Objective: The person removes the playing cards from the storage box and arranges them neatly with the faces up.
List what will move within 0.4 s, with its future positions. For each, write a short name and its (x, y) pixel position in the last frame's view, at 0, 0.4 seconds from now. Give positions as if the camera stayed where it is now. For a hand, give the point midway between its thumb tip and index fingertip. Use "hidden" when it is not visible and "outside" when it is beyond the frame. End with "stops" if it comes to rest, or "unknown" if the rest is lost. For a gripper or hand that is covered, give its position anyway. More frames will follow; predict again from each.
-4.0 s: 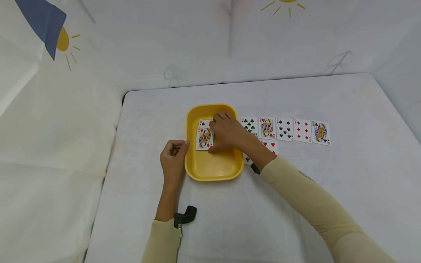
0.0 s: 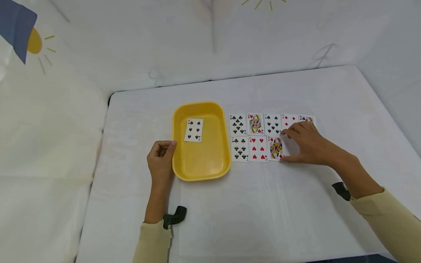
right hand: (285, 149) (268, 143)

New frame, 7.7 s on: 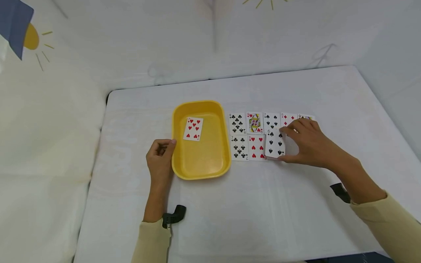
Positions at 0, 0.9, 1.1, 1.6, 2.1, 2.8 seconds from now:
six of spades card: (275, 144) (290, 147) stops
right hand: (283, 147) (299, 152) (300, 152) (303, 152) (301, 152) (283, 144)

